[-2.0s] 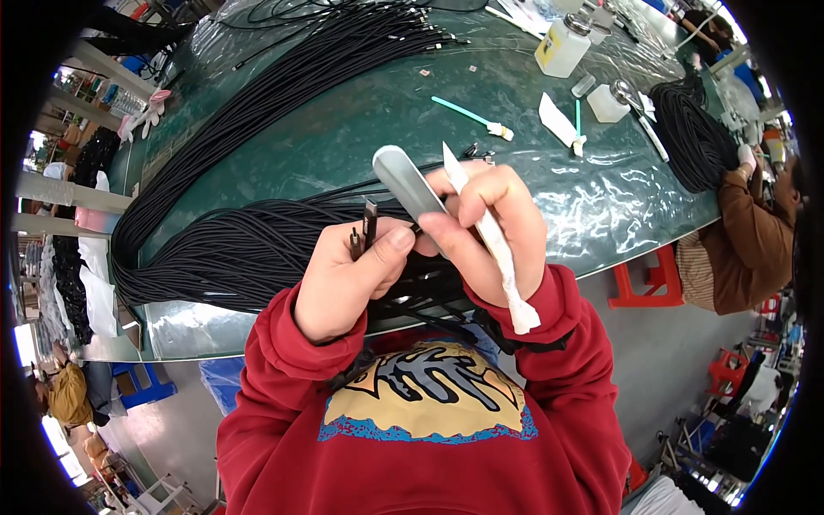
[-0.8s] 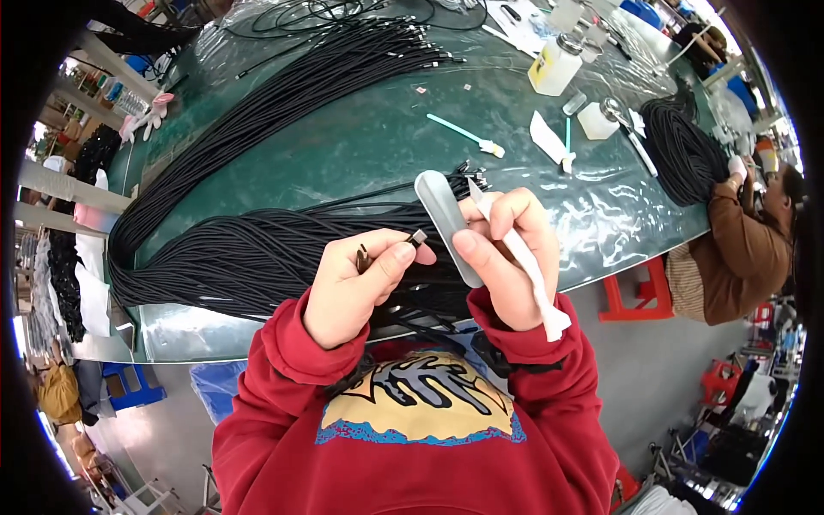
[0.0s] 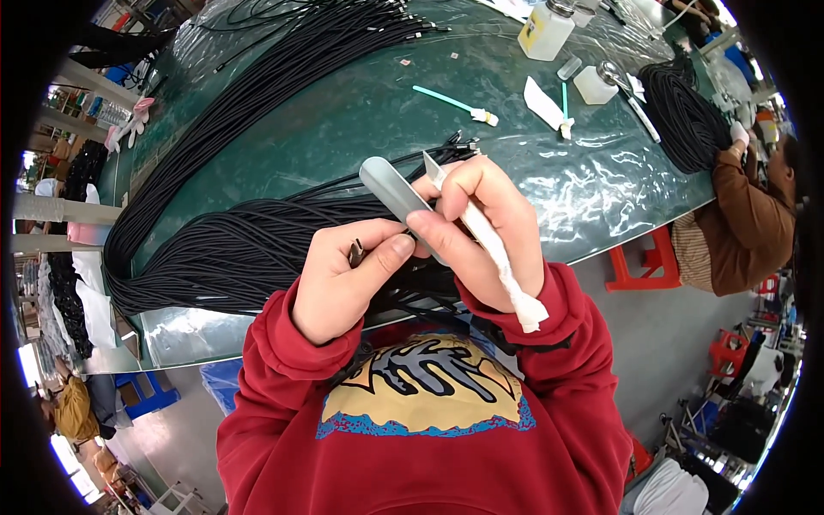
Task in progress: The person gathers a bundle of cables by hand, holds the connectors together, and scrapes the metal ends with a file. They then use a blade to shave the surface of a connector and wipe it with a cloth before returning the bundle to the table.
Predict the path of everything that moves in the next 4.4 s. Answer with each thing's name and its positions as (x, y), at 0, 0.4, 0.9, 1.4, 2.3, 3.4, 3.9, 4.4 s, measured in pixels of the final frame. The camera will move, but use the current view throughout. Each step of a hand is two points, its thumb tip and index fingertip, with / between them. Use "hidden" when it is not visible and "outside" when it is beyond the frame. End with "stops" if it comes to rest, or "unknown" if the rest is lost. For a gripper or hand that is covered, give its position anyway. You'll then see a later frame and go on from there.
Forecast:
grey flat file: (400, 200) (404, 192) (448, 174) (419, 212) (419, 170) (473, 153) (434, 192) (391, 197)
blade with white wrapped handle: (489, 242) (493, 243) (527, 214) (499, 252) (503, 216) (551, 195) (519, 225) (473, 246)
few black cables with metal connectors: (359, 252) (362, 252) (393, 240) (341, 250) (379, 236) (366, 252) (402, 226) (399, 235)
left hand: (402, 246)/(417, 254) (409, 247)/(424, 253) (407, 237)/(432, 247) (407, 243)/(410, 227) (409, 239)/(415, 228) (396, 214)/(393, 190) (392, 238)/(409, 223) (399, 244)/(408, 230)
right hand: (418, 213)/(453, 207) (418, 211)/(453, 204) (461, 188)/(498, 185) (438, 231)/(475, 229) (435, 188)/(473, 187) (477, 159)/(506, 156) (456, 205)/(491, 200) (412, 217)/(443, 217)

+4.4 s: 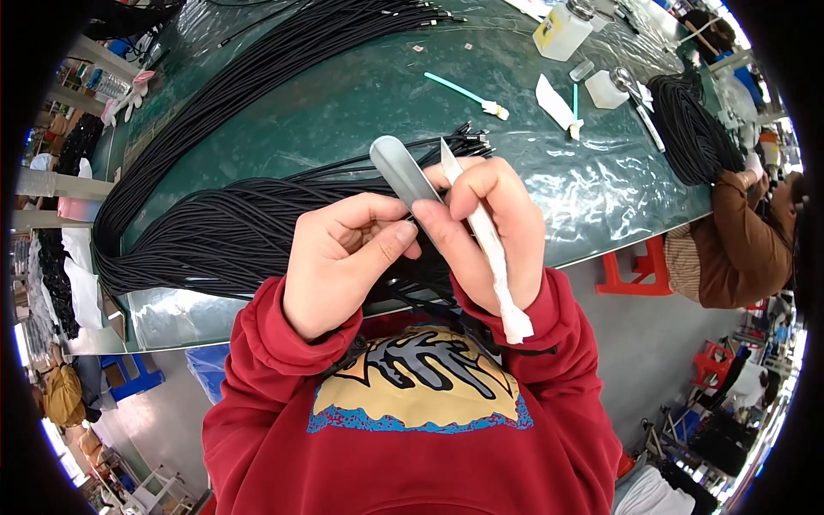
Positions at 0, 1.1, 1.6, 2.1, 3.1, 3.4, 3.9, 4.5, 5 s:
grey flat file: (407, 180) (424, 180) (413, 142) (431, 143) (391, 170) (424, 133) (461, 151) (504, 145) (504, 145)
blade with white wrapped handle: (488, 238) (510, 229) (498, 198) (508, 196) (489, 226) (508, 179) (531, 195) (603, 182) (487, 223)
few black cables with metal connectors: (409, 221) (407, 204) (416, 217) (412, 210) (394, 207) (401, 209) (398, 202) (379, 181) (383, 193)
left hand: (410, 231)/(419, 216) (388, 207)/(413, 219) (405, 224)/(423, 234) (395, 210)/(415, 231) (397, 218)/(406, 215) (397, 218)/(408, 225) (379, 202)/(405, 223) (376, 204)/(378, 174) (386, 215)/(385, 191)
right hand: (426, 204)/(460, 206) (445, 197)/(487, 199) (426, 168)/(461, 168) (436, 164)/(475, 160) (417, 192)/(453, 188) (435, 145)/(469, 139) (477, 160)/(504, 161) (568, 138)/(562, 154) (438, 231)/(446, 213)

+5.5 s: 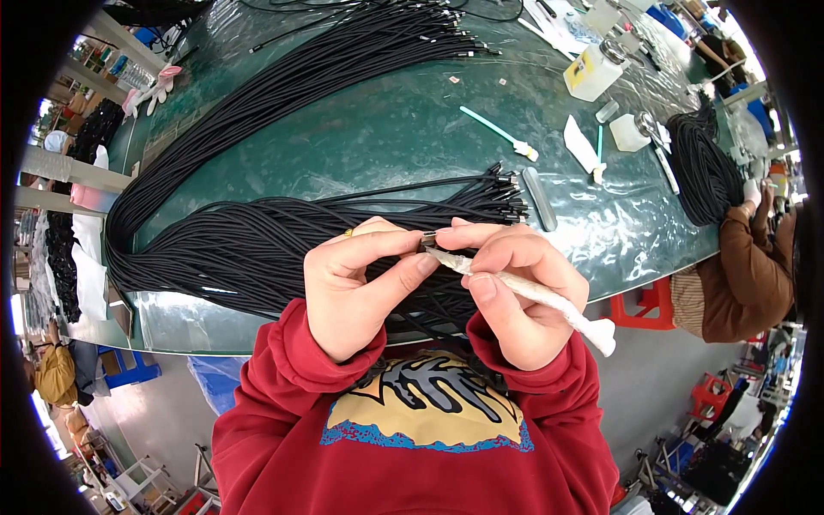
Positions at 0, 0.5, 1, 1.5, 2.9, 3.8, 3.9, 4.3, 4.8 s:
blade with white wrapped handle: (525, 290) (532, 291) (541, 288) (550, 285) (545, 292) (553, 290) (554, 289) (576, 271) (554, 228)
few black cables with metal connectors: (427, 241) (429, 244) (428, 245) (420, 234) (431, 247) (431, 243) (431, 241) (436, 247) (443, 255)
right hand: (477, 274)/(481, 267) (480, 275)/(482, 264) (490, 270)/(488, 268) (505, 269)/(501, 262) (495, 277)/(490, 268) (495, 270)/(491, 258) (493, 268)/(490, 257) (528, 229)/(525, 217) (546, 214)/(555, 205)

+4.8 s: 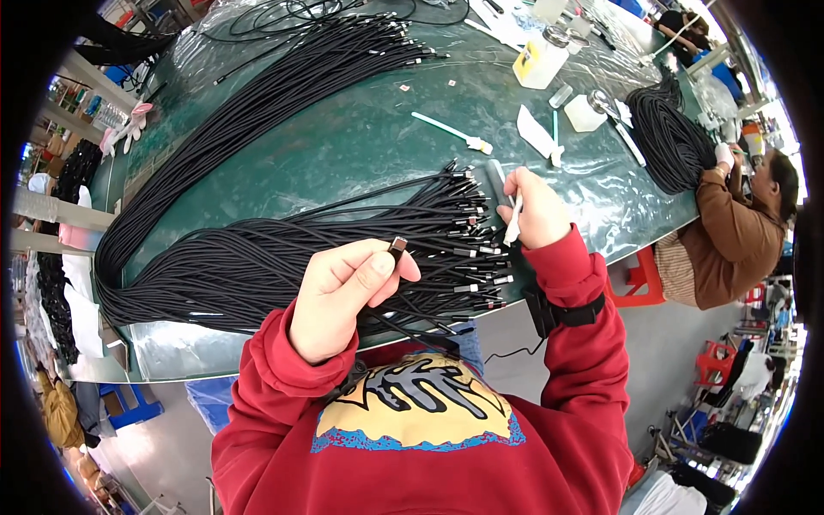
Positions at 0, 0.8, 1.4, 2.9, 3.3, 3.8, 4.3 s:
grey flat file: (497, 180) (397, 236) (402, 229) (403, 215) (462, 186) (528, 155) (528, 155)
blade with white wrapped handle: (516, 216) (478, 271) (484, 269) (481, 263) (528, 240) (528, 229) (450, 159)
few black cables with metal connectors: (395, 251) (412, 271) (423, 272) (417, 257) (413, 244) (421, 244) (420, 253)
left hand: (387, 254)/(409, 275) (410, 273)/(427, 297) (415, 281)/(432, 270) (414, 268)/(418, 251) (406, 263)/(418, 248) (411, 265)/(430, 244) (411, 281)/(432, 259)
right hand: (506, 204)/(514, 193) (435, 268)/(448, 262) (438, 259)/(460, 258) (435, 244)/(459, 243) (481, 209)/(506, 214) (503, 189)/(523, 187) (398, 156)/(427, 139)

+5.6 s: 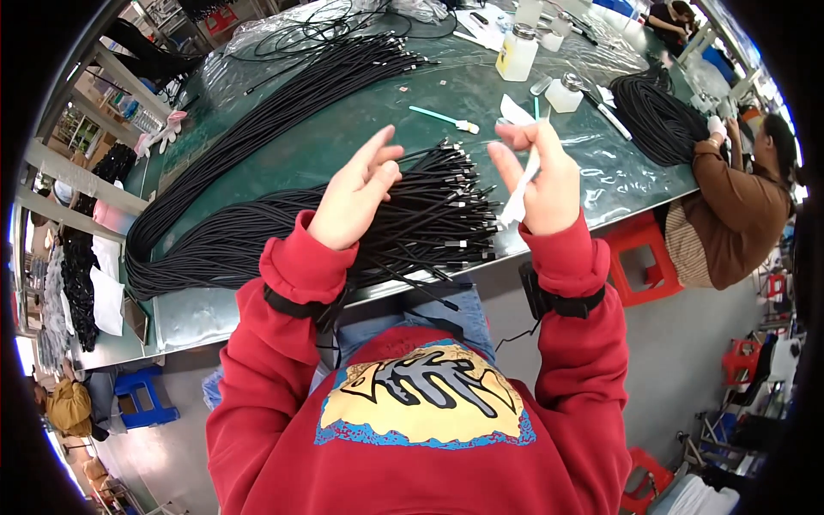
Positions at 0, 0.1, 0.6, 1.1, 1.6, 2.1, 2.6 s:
blade with white wrapped handle: (527, 178) (515, 227) (419, 267) (486, 169) (492, 152) (492, 157) hidden
large bundle of black cables: (229, 242) (229, 242) (229, 242) (158, 220) (187, 183) (175, 194) (163, 209)
left hand: (391, 165)/(402, 146) (377, 154)/(382, 130) (298, 235)/(285, 196) (289, 147)/(287, 123) (314, 116)/(314, 103) (334, 107)/(328, 102) (346, 90)/(340, 102)
right hand: (484, 162)/(510, 154) (472, 224)/(496, 207) (407, 263)/(405, 240) (470, 193)/(475, 161) (504, 163)/(498, 142) (522, 143)/(521, 121) (409, 118)/(411, 108)

